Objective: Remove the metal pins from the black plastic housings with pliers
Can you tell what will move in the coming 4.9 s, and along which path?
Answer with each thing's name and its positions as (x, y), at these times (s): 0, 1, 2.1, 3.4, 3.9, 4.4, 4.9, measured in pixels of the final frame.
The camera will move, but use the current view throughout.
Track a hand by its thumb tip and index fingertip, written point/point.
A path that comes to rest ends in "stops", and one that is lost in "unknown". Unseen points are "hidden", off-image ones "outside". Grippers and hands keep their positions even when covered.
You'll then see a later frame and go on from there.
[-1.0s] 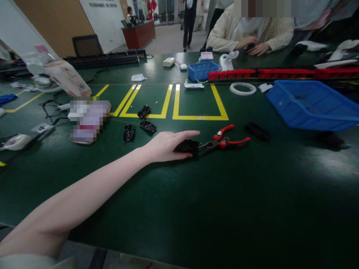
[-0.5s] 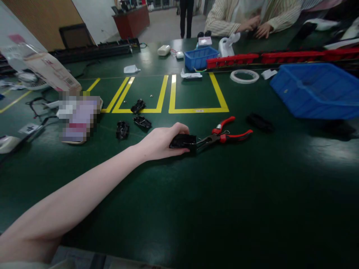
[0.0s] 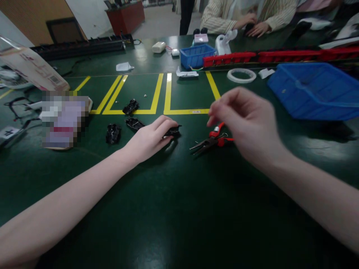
black plastic housing: (172, 132) (174, 135) (173, 128) (171, 133) (171, 146) (171, 159) (172, 159)
red-handled pliers: (216, 140) (216, 140) (216, 140) (221, 136) (221, 139) (211, 157) (204, 158)
left hand: (171, 135)/(177, 125) (183, 144)/(180, 109) (167, 134)/(175, 116) (173, 139)/(172, 125) (179, 156)/(182, 138) (179, 167)/(176, 153) (180, 166)/(184, 150)
right hand: (204, 114)/(207, 117) (186, 122)/(175, 118) (186, 136)/(186, 139) (234, 134)/(223, 118) (226, 145)/(219, 127) (209, 166)/(208, 144) (205, 169)/(202, 148)

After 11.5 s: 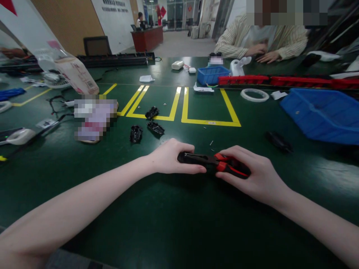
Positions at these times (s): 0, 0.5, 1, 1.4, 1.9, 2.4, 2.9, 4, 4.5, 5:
black plastic housing: (191, 159) (191, 157) (191, 159) (191, 161) (192, 161) (192, 162) (192, 164) (192, 165) (192, 164) (191, 167)
left hand: (205, 172)/(186, 165) (206, 165)/(187, 162) (204, 171)/(186, 162) (205, 172)/(186, 163) (205, 171)/(187, 165) (205, 174)/(187, 163) (204, 176)/(185, 165) (203, 180)/(188, 163) (203, 181)/(203, 162) (202, 182)/(199, 167)

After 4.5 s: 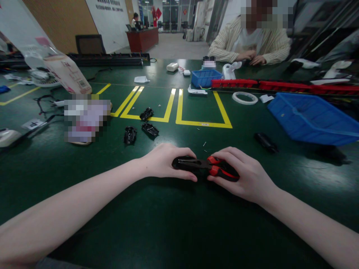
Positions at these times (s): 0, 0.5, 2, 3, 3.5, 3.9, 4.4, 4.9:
black plastic housing: (186, 164) (185, 167) (184, 165) (184, 166) (183, 157) (182, 150) (184, 154) (184, 162)
red-handled pliers: (213, 166) (212, 167) (213, 165) (211, 167) (204, 154) (201, 148) (202, 150) (202, 153)
left hand: (196, 181)/(196, 162) (195, 182)/(193, 167) (195, 179)/(194, 164) (196, 180)/(192, 166) (196, 169)/(192, 157) (195, 160)/(190, 150) (199, 164)/(189, 156) (199, 174)/(184, 167)
right hand: (210, 176)/(212, 159) (209, 176)/(212, 157) (210, 175)/(212, 156) (208, 176)/(211, 159) (207, 158)/(201, 147) (203, 150)/(198, 143) (201, 152)/(198, 147) (201, 154)/(199, 152)

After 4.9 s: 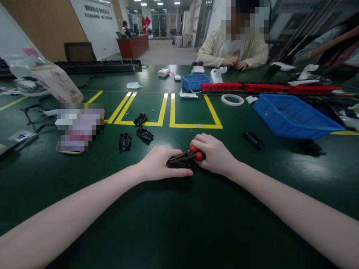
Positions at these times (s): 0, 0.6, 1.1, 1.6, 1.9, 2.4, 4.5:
black plastic housing: (179, 164) (178, 164) (181, 154) (186, 143) (184, 141) (181, 150) (181, 162)
red-handled pliers: (196, 154) (197, 154) (198, 149) (203, 143) (204, 140) (222, 142) (224, 142)
left hand: (194, 174)/(180, 168) (193, 178)/(185, 171) (195, 162)/(190, 156) (195, 145)/(181, 134) (185, 140)/(171, 129) (182, 147)/(189, 140) (245, 215)/(237, 186)
right hand: (195, 155)/(193, 153) (198, 153)/(194, 149) (200, 150)/(197, 146) (204, 145)/(201, 141) (206, 142)/(201, 135) (218, 144)/(215, 137) (218, 144)/(216, 138)

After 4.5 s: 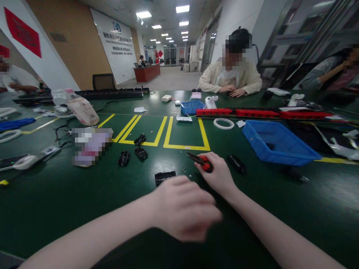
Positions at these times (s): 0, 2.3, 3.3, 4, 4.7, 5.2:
red-handled pliers: (204, 163) (195, 172) (195, 174) stops
left hand: (199, 225)/(202, 202) (167, 146)/(166, 148) (174, 189)/(167, 182) (175, 188)/(168, 178) (174, 187)/(169, 178) (173, 188)/(170, 176)
right hand: (199, 164)/(197, 160) (194, 173)/(191, 168) (195, 175)/(190, 170) (195, 176)/(192, 173) (197, 174)/(192, 167) (197, 175)/(196, 173)

